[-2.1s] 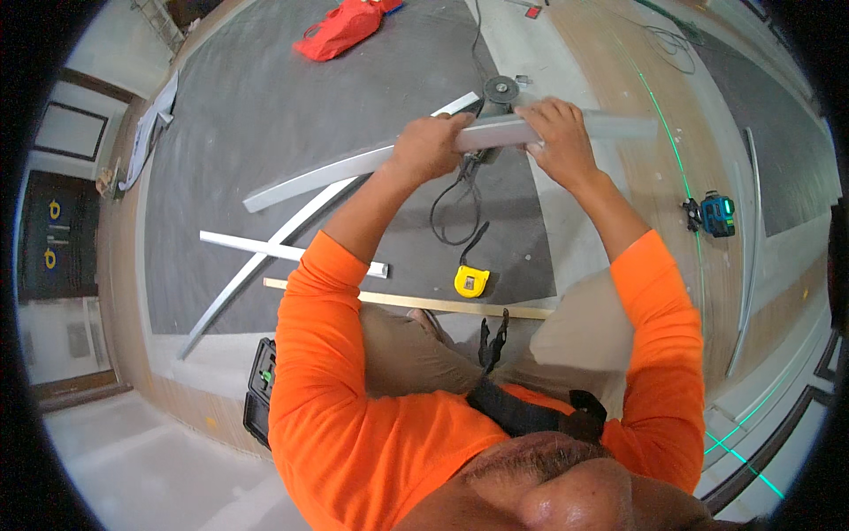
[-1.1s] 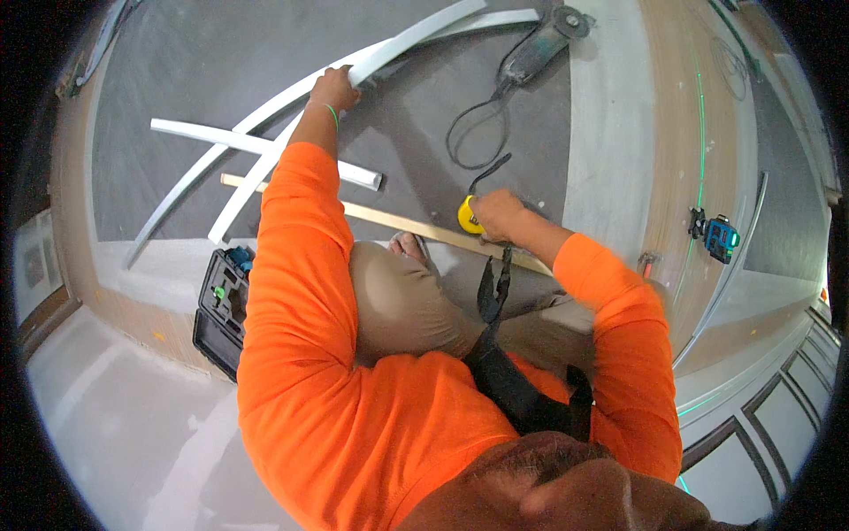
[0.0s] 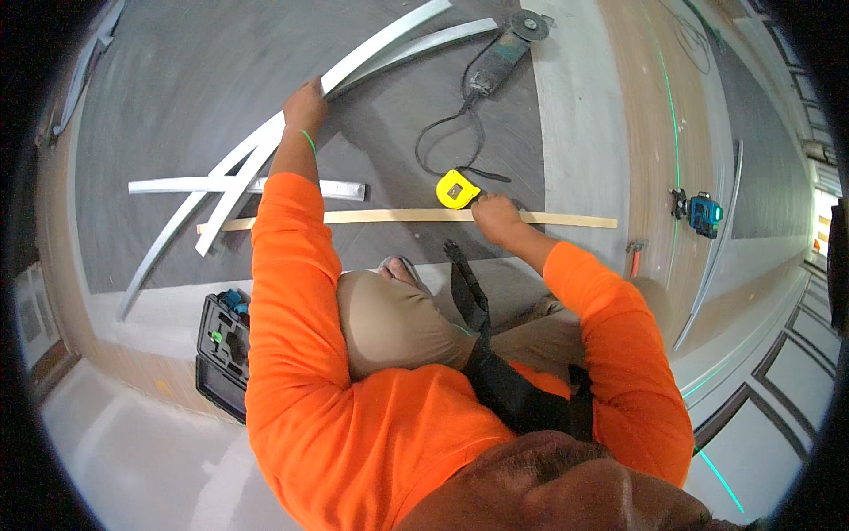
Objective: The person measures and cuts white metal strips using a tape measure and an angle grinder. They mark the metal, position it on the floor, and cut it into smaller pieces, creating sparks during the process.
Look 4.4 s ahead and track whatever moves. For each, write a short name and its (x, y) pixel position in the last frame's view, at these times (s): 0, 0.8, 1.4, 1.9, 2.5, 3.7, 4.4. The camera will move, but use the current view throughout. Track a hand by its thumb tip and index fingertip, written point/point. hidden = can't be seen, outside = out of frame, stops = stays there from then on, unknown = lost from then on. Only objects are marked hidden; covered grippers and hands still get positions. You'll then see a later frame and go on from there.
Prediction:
yellow tape measure: (456, 190) (467, 179) (523, 131) (523, 132) (481, 121) (436, 106) (290, 178)
left hand: (316, 96)/(318, 80) (351, 98)/(334, 68) (341, 94)/(333, 59) (388, 78)/(376, 53) (525, 87)/(515, 105) (466, 84)/(459, 90) (305, 146)/(303, 162)
right hand: (481, 221)/(483, 214) (476, 198)/(478, 169) (531, 145)/(514, 119) (523, 153)/(509, 116) (489, 147)/(481, 120) (477, 76)/(475, 77) (423, 37)/(421, 44)

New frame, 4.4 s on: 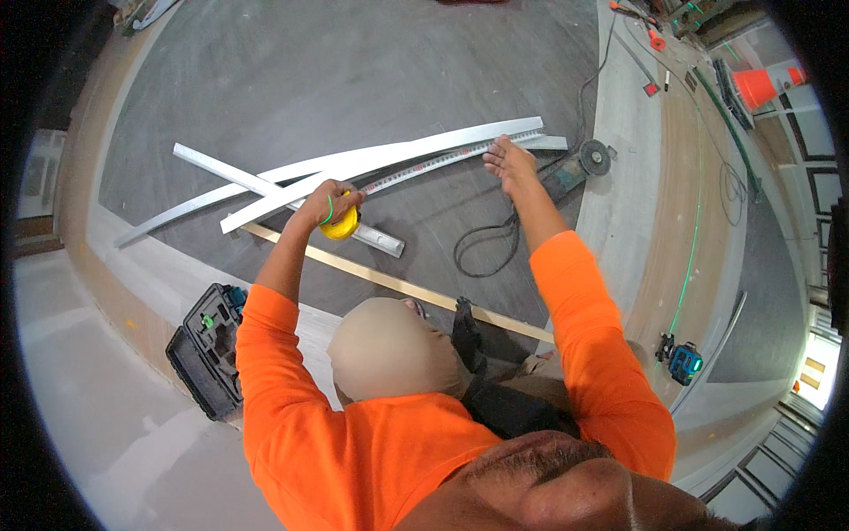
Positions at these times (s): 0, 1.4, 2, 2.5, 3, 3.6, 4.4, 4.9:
white metal channel strip: (371, 162) (361, 166) (358, 161) (362, 164) (375, 170) (387, 166) (386, 166) (396, 161)
yellow tape measure: (340, 222) (355, 199) (359, 198) (358, 201) (362, 207) (352, 211) (353, 207) (360, 203)
left hand: (361, 195)/(353, 207) (366, 171)/(352, 151) (366, 171)/(351, 160) (366, 172)/(351, 166) (368, 179)/(356, 176) stops
right hand: (502, 136)/(497, 141) (501, 120)/(496, 136) (488, 124)/(503, 132) (448, 144)/(435, 130) (466, 148)/(455, 131) (500, 183)/(493, 161) (567, 176)/(574, 187) (554, 166)/(557, 172)

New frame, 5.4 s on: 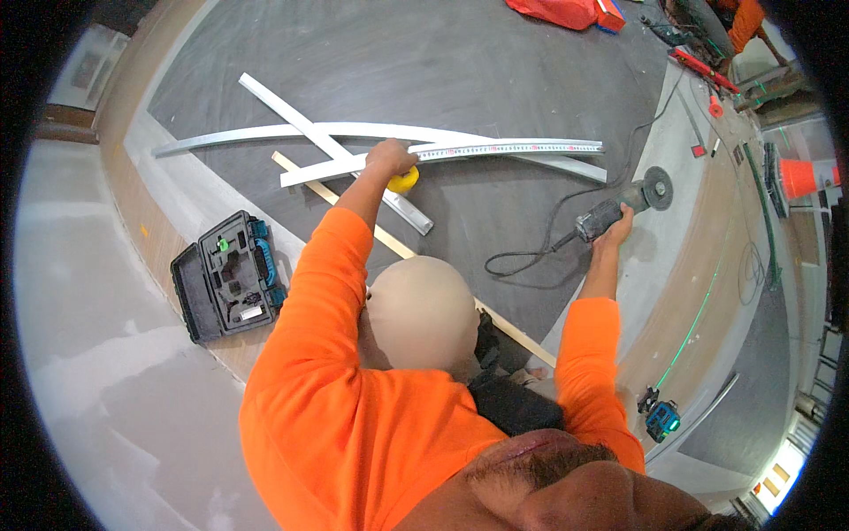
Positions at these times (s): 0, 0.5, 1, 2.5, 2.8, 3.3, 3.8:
yellow tape measure: (403, 178) (406, 177) (424, 205) hidden hidden hidden hidden
corded angle grinder: (618, 210) (626, 217) (654, 226) (595, 200) (592, 196) (572, 199) (573, 195)
left hand: (417, 157)/(407, 146) (417, 156)/(408, 147) (440, 184)/(436, 175) (577, 235)/(564, 213) (582, 237)/(571, 223) (559, 240)/(557, 237) (562, 236)/(560, 230)
right hand: (621, 199)/(616, 197) (628, 202)/(618, 190) (658, 207)/(651, 189) (612, 175)/(615, 170) (645, 191)/(615, 166) (625, 186)/(582, 162) (614, 177)/(578, 164)

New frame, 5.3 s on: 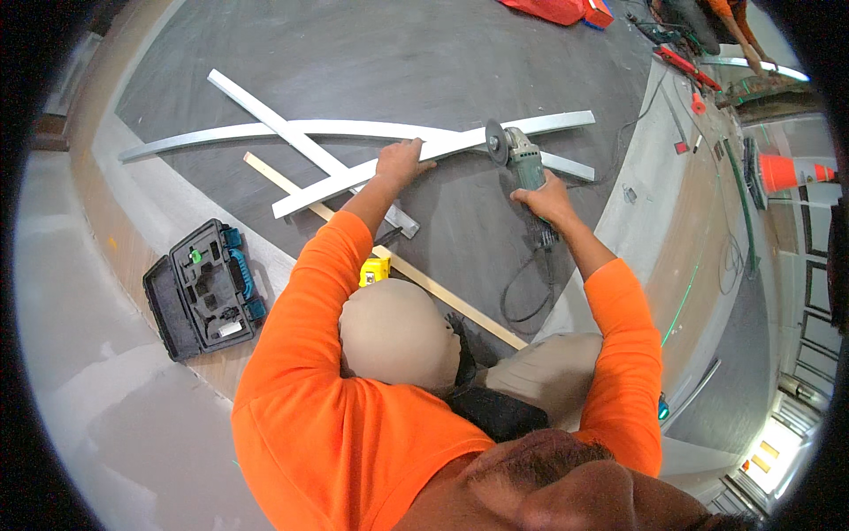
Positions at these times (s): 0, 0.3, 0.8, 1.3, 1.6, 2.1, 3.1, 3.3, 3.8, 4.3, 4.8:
corded angle grinder: (527, 165) (518, 168) (520, 164) (519, 161) (517, 156) (521, 160) (518, 154) (518, 151) (515, 149) (511, 136) (532, 151)
right hand: (516, 197)/(537, 177) (511, 199)/(532, 176) (515, 196)/(535, 172) (514, 194)/(532, 168) (513, 189)/(530, 166) (515, 186)/(530, 168) (513, 181)/(528, 164) (513, 179)/(528, 162) (511, 176)/(523, 160) (504, 163)/(520, 149) (522, 182)/(539, 165)

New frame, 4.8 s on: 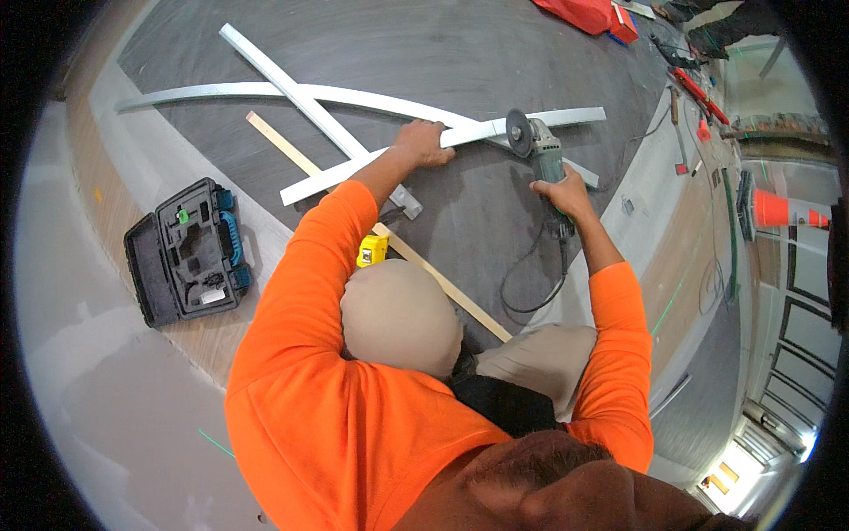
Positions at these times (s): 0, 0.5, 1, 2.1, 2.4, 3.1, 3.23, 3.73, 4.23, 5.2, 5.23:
white metal channel strip: (444, 138) (451, 143) (450, 143) (450, 145) (450, 145) (449, 147) (451, 148) (459, 144) stops
left hand: (446, 151)/(439, 128) (447, 161)/(438, 139) (447, 161)/(437, 142) (447, 163)/(436, 145) (447, 162)/(437, 145) (447, 162)/(436, 145) (449, 162)/(438, 145) (446, 155)/(443, 137) (432, 156)/(435, 146) stops
right hand: (534, 186)/(551, 171) (535, 194)/(552, 178) (530, 199)/(549, 181) (529, 190)/(542, 174) (529, 187)/(542, 172) (523, 179)/(538, 168) (522, 173)/(536, 164) (547, 182)/(565, 166) (536, 202)/(555, 182) (536, 196)/(551, 176) (536, 196)/(551, 175)

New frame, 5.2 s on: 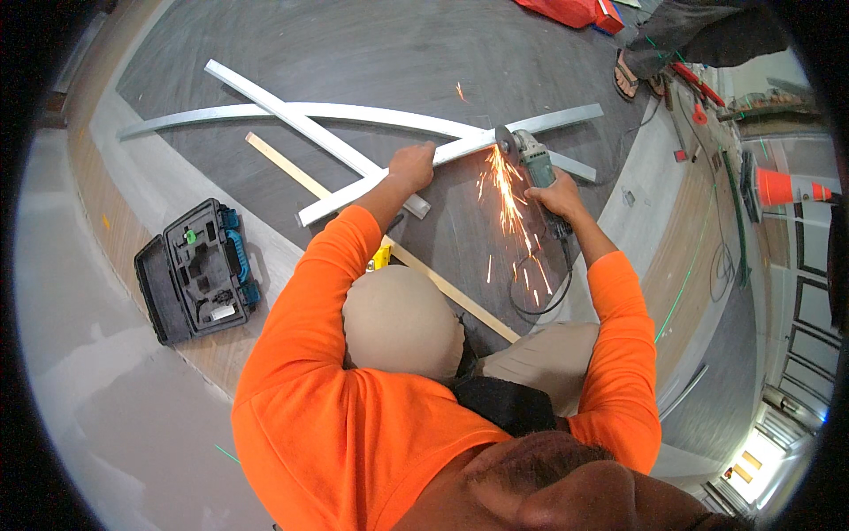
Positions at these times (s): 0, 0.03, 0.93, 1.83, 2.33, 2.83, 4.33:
left hand: (426, 164)/(426, 155) (426, 164)/(426, 155) (426, 164)/(426, 155) (424, 157)/(423, 137) (422, 164)/(424, 149) stops

